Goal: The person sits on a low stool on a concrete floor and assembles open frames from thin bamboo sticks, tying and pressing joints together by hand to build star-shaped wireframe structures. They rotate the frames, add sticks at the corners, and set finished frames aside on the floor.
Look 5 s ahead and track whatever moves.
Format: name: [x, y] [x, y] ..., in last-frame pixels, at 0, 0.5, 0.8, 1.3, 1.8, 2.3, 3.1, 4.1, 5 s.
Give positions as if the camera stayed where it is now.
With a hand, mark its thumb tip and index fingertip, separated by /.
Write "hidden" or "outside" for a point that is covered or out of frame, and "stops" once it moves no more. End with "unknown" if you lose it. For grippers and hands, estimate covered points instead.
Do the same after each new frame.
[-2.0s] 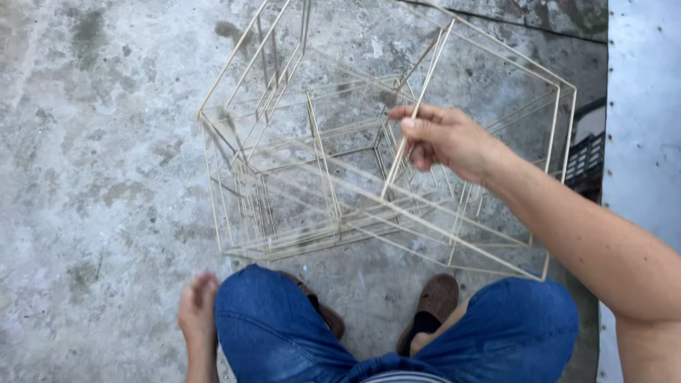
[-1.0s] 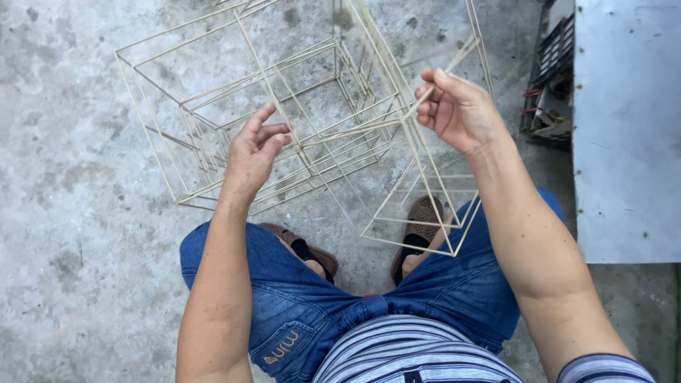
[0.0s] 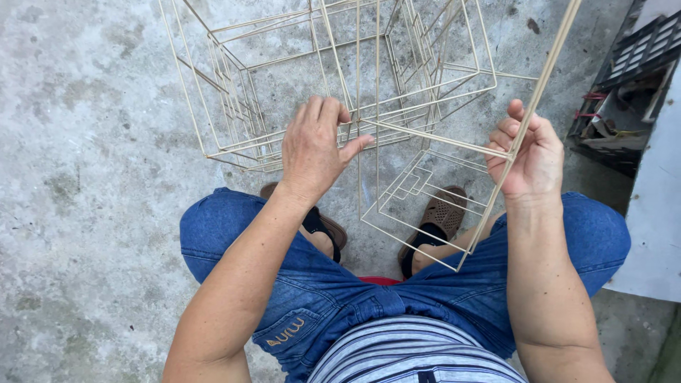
small bamboo stick box frame: [442, 133] [442, 136] [444, 136] [447, 139] [453, 140] stops
left hand: [368, 143]/[343, 123] [348, 118]/[343, 117] [352, 114]/[347, 112] [357, 115]/[353, 112] [367, 118]/[365, 115] [360, 136]/[356, 116] [362, 125]/[359, 120] [369, 147]/[353, 129] [365, 120]/[357, 117]
right hand: [528, 115]/[518, 107] [527, 118]/[517, 109] [550, 130]/[532, 123] [375, 163]/[383, 115] [357, 179]/[368, 129] [383, 130]/[373, 106] [373, 127]/[381, 125] [367, 123]/[369, 123] [376, 121]/[370, 112]

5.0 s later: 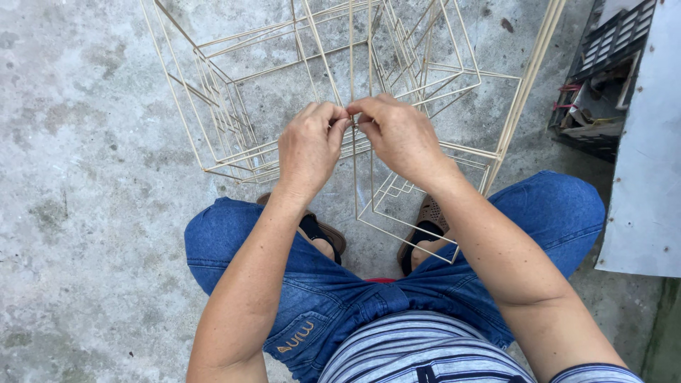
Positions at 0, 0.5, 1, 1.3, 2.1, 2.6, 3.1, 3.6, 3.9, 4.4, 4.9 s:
small bamboo stick box frame: [436, 130] [436, 129] [437, 130] [439, 132] [440, 127] [438, 129] [452, 130] [508, 116] [521, 134] [510, 115] [499, 106]
large bamboo stick box frame: [309, 70] [310, 70] [312, 70] [312, 72] [312, 68] [309, 69] [308, 68] [292, 64] [293, 64] [292, 64] [299, 61]
left hand: [349, 121]/[341, 118] [360, 142]/[348, 132] [347, 132]/[340, 132] [350, 141]/[344, 139] [341, 131]/[343, 118] [349, 122]/[353, 118] [353, 121]/[351, 120] [344, 123]/[339, 117] [331, 128]/[327, 123] [311, 145]/[302, 132] [323, 134]/[323, 115]
right hand: [359, 121]/[353, 113] [358, 115]/[360, 113] [372, 122]/[368, 120] [372, 122]/[371, 120] [367, 108]/[370, 103] [364, 109]/[372, 104] [378, 109]/[385, 94] [456, 84]/[450, 80] [484, 87]/[482, 90] [486, 62]/[485, 54] [480, 73]/[483, 53]

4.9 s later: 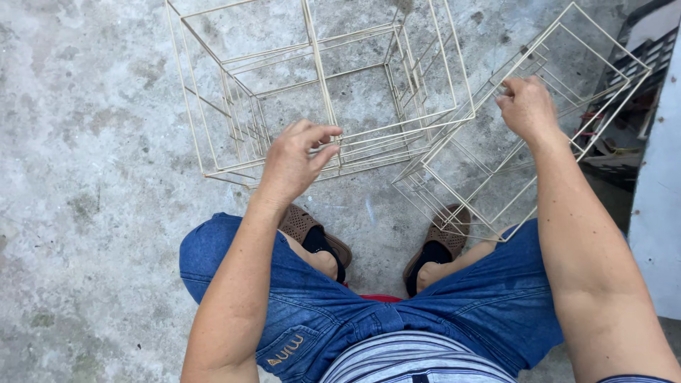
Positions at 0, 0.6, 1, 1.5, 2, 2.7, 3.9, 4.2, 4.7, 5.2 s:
left hand: [337, 148]/[337, 131] [339, 143]/[335, 142] [339, 139]/[336, 139] [338, 135]/[335, 135] [346, 145]/[344, 140] [340, 133]/[342, 127] [347, 139]/[342, 135] [335, 145]/[336, 136] [347, 167]/[326, 154] [344, 159]/[330, 145]
right hand: [499, 97]/[503, 77] [341, 174]/[354, 151] [355, 147]/[362, 145] [356, 138]/[363, 137] [348, 128]/[357, 126] [343, 138]/[345, 132] [345, 165]/[355, 168] [346, 167]/[354, 164] [360, 147]/[357, 135] [346, 139]/[347, 132]

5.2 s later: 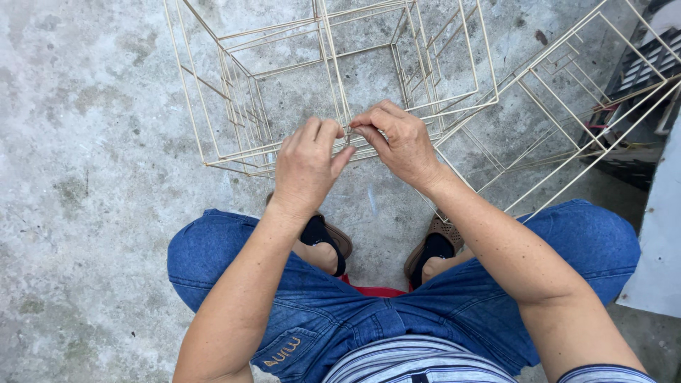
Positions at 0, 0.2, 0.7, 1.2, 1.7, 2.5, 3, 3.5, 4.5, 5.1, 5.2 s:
large bamboo stick box frame: [327, 61] [326, 62] [325, 61] [327, 64] [327, 63] [330, 66] [330, 66] [330, 66] [311, 60] [266, 66] [258, 61]
left hand: [352, 150]/[338, 136] [347, 137]/[330, 136] [351, 118]/[345, 117] [350, 120]/[343, 120] [350, 121]/[343, 108] [335, 147]/[339, 152] [360, 185]/[359, 183] [377, 183]/[375, 184] [301, 83]/[287, 80] [214, 115]/[215, 109] [200, 116]/[196, 109]
right hand: [355, 130]/[356, 122] [358, 131]/[358, 126] [360, 130]/[364, 123] [370, 130]/[373, 126] [363, 133]/[367, 130] [364, 149]/[368, 126] [377, 152]/[370, 140] [384, 199]/[376, 177] [435, 167]/[428, 172] [444, 155]/[437, 152] [450, 152]/[441, 150]

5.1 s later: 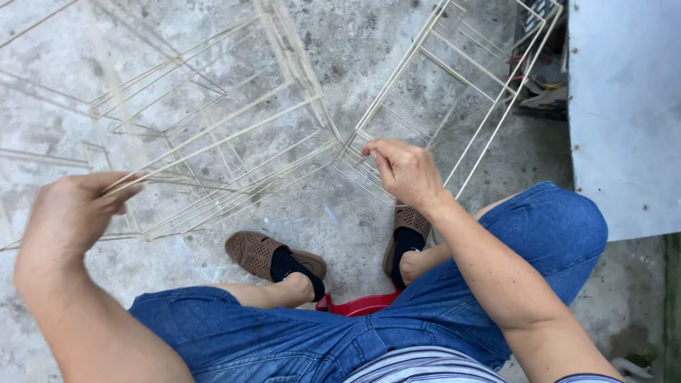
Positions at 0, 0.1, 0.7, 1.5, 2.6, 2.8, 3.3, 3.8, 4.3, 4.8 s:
small bamboo stick box frame: [452, 90] [452, 90] [452, 90] [409, 121] [358, 114] [328, 108] [332, 107] [340, 141] [335, 157] [337, 162]
large bamboo stick box frame: [165, 122] [157, 119] [134, 149] [146, 158] [142, 149] stops
left hand: [131, 186]/[132, 178] [117, 191]/[113, 184] [85, 215]/[63, 193] [93, 203]/[71, 208] [272, 95]/[279, 105] [231, 109]/[244, 118] [218, 120]/[235, 127] [205, 166]/[221, 160] [348, 208]/[343, 178] [356, 195]/[353, 183]
right hand: [373, 152]/[366, 152] [377, 148]/[369, 148] [351, 170]/[342, 166] [537, 83]/[518, 82] [497, 101]/[497, 89] [461, 111]/[461, 105] [435, 104]/[407, 121] [442, 136]/[408, 127] [381, 181]/[358, 170] [373, 185]/[370, 175]

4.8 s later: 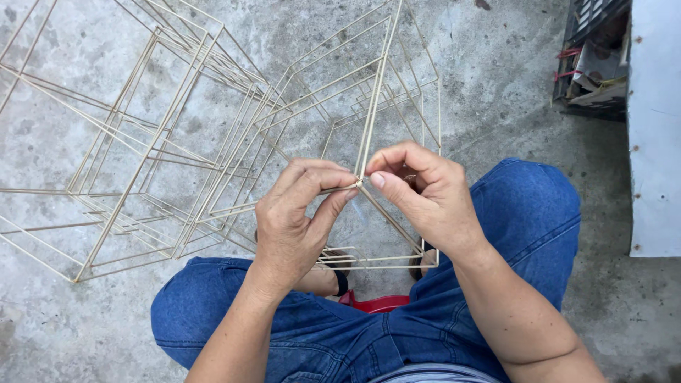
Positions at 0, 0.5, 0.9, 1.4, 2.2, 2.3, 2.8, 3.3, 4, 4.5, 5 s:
left hand: [353, 190]/[349, 177] [348, 200]/[343, 184] [338, 193]/[342, 177] [348, 181]/[347, 168] [337, 177]/[340, 162] [338, 181]/[344, 170] [337, 188]/[342, 176] [347, 186]/[349, 174] [335, 183]/[334, 173] [324, 194]/[329, 170] [343, 199]/[339, 196]
right hand: [375, 181]/[372, 170] [362, 185]/[364, 180] [358, 177]/[366, 174] [362, 178]/[366, 182] [367, 180]/[370, 176] [366, 180]/[368, 178] [358, 177]/[362, 175] [363, 176]/[361, 174] [365, 181]/[364, 175] [355, 200]/[358, 194] [362, 192]/[366, 189]

